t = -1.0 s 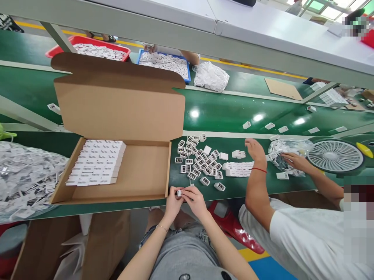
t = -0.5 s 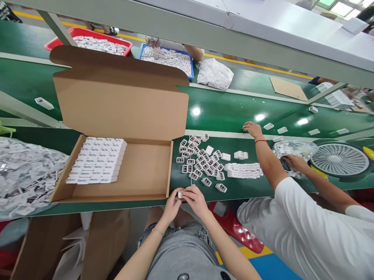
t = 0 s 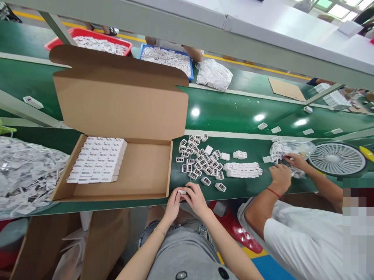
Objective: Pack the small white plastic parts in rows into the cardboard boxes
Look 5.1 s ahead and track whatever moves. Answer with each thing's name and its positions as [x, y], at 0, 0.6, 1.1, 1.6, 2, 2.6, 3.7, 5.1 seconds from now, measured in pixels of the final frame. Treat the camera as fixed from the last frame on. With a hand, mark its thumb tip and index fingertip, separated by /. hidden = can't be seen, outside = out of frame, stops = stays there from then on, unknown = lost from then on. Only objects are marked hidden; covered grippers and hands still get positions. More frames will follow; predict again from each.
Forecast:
white plastic charger housing: [182, 192] hidden hidden [184, 181] [184, 181] [184, 181] [184, 181] [137, 162]
white plastic charger housing: hidden hidden [197, 181] [196, 193] [195, 193] [196, 194] [197, 194] [139, 168]
small white plastic end cap: hidden [200, 189] [212, 196] [197, 193] [196, 194] [197, 194] [198, 194] hidden
left hand: [180, 192]/[184, 189] [194, 180]/[197, 173] [196, 184]/[198, 182] [200, 197]/[199, 190] [196, 197]/[199, 190] [195, 194]/[199, 190] [196, 192]/[199, 190] [80, 217]/[91, 208]
right hand: [187, 195]/[183, 192] [200, 194]/[201, 185] [216, 195]/[211, 191] [201, 195]/[200, 193] [201, 195]/[199, 194] [201, 196]/[199, 194] [203, 196]/[199, 195] [137, 175]/[132, 164]

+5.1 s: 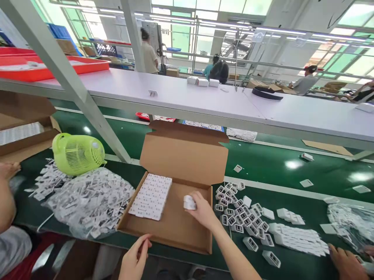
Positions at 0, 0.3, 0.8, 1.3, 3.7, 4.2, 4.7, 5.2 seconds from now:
white plastic charger housing: [188, 199] [174, 182] [177, 179] stops
white plastic charger housing: [189, 205] [173, 186] [175, 183] stops
white plastic charger housing: [238, 168] [238, 168] [238, 168] [241, 192] hidden hidden hidden hidden
handful of white plastic end caps: hidden hidden hidden hidden hidden [131, 188] [136, 196] [236, 245]
right hand: [189, 212]/[188, 200] [174, 191]/[174, 181] [233, 168]/[234, 163] [241, 196]/[241, 189] unknown

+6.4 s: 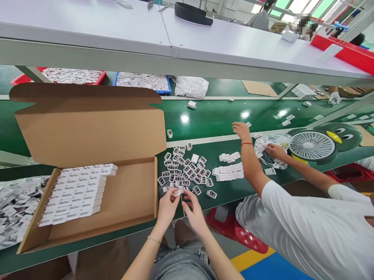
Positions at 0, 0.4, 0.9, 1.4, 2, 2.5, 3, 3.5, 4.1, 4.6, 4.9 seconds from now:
small white plastic end cap: hidden [179, 197] [196, 197] [193, 203] [177, 205] [176, 204] [177, 203] hidden hidden hidden hidden
white plastic charger housing: [161, 180] [161, 180] [171, 193] [181, 205] [176, 206] [176, 205] [177, 204] [175, 198] [174, 193] stops
small white plastic end cap: hidden hidden hidden hidden hidden hidden hidden hidden [204, 198] [199, 190] [195, 193]
left hand: [178, 197]/[179, 192] [181, 199]/[181, 197] [162, 182]/[166, 177] [182, 209]/[182, 204] [181, 209]/[180, 202] [177, 207]/[179, 201] [177, 206]/[180, 201] [173, 200]/[174, 191] [196, 187]/[202, 185] [190, 208]/[191, 203] [190, 203]/[191, 196]
right hand: [184, 203]/[185, 193] [179, 200]/[178, 194] [199, 196]/[196, 192] [194, 205]/[193, 202] [179, 206]/[179, 205] [181, 206]/[178, 205] [181, 206]/[179, 205] [191, 202]/[186, 195] [209, 201]/[207, 200] [205, 191]/[204, 192] [199, 193]/[197, 191]

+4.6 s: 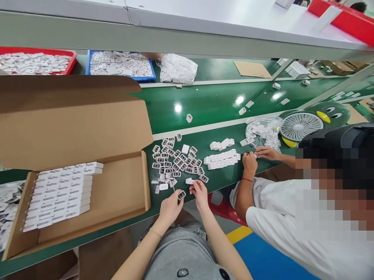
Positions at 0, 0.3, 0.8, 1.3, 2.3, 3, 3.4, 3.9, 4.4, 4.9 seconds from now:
small white plastic end cap: [189, 181] [186, 184] [185, 185] [185, 186] [182, 187] [192, 185] [178, 194] hidden hidden hidden
white plastic charger housing: [181, 195] [178, 192] [180, 190] [179, 190] [177, 191] [179, 190] [176, 195] [173, 197] [175, 196] [177, 196]
left hand: [181, 199]/[182, 194] [181, 195]/[182, 187] [184, 192]/[184, 183] [183, 191]/[184, 185] [182, 189]/[182, 188] [181, 193]/[181, 186] [179, 198]/[181, 191] [179, 200]/[181, 192] [175, 194]/[180, 191] [176, 194]/[181, 191]
right hand: [195, 182]/[194, 182] [189, 184]/[188, 182] [188, 186]/[186, 183] [187, 187]/[186, 185] [184, 187]/[181, 184] [196, 184]/[191, 180] [181, 197]/[176, 192] [176, 197]/[172, 193] [176, 197]/[173, 191] [180, 197]/[176, 192]

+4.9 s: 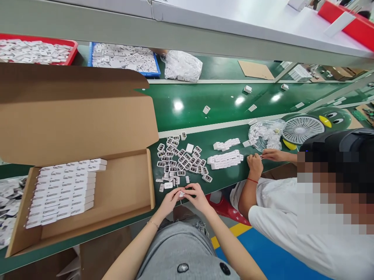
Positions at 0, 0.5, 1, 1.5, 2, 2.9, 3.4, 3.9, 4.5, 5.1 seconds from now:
white plastic charger housing: [181, 194] [178, 194] [172, 194] [172, 194] [172, 194] [172, 194] [173, 192] [173, 190] hidden hidden
small white plastic end cap: [187, 179] [187, 179] [193, 185] [196, 185] [189, 188] [190, 187] hidden hidden hidden hidden
white plastic charger housing: hidden hidden hidden [190, 189] [189, 189] [190, 188] [189, 193] [182, 196] [178, 198] [181, 196]
left hand: [181, 192]/[185, 189] [176, 193]/[178, 182] [179, 175]/[183, 171] [190, 192]/[192, 189] [191, 191]/[192, 186] [190, 191]/[192, 184] [171, 200]/[174, 189] [170, 193]/[168, 187] [168, 195]/[175, 184] [163, 197]/[165, 187]
right hand: [185, 195]/[181, 190] [190, 183]/[189, 177] [195, 188]/[194, 185] [199, 186]/[198, 184] [194, 191]/[190, 189] [194, 190]/[191, 189] [191, 197]/[188, 191] [185, 199]/[181, 194] [178, 202]/[179, 195] [183, 197]/[185, 191]

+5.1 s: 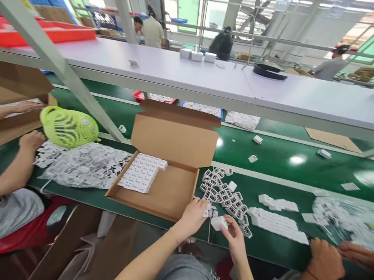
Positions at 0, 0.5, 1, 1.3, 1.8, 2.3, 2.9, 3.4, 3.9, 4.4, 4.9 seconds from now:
white plastic charger housing: [219, 223] [160, 183] [159, 177] [158, 174] stops
white plastic charger housing: hidden hidden hidden hidden hidden [223, 222] [221, 221] [226, 214] stops
white plastic charger housing: hidden hidden hidden hidden hidden hidden hidden hidden [207, 207] [207, 221] [208, 220]
small white plastic end cap: hidden hidden hidden hidden hidden hidden hidden hidden hidden [220, 220] [209, 220]
left hand: [203, 212]/[207, 204] [153, 172]/[160, 165] [150, 184]/[152, 182] [157, 192]/[160, 188] [206, 181]/[206, 181] [222, 227]/[225, 221] [222, 224]/[223, 219] [214, 201]/[216, 193] [206, 210]/[208, 202] [211, 227]/[211, 218] [206, 224]/[211, 216]
right hand: [221, 226]/[223, 220] [162, 186]/[160, 181] [150, 179]/[158, 167] [195, 200]/[192, 191] [220, 213]/[220, 208] [231, 226]/[229, 223] [225, 224]/[222, 223] [231, 218]/[226, 213] [212, 211]/[209, 203] [222, 221]/[222, 218] [214, 221]/[212, 217]

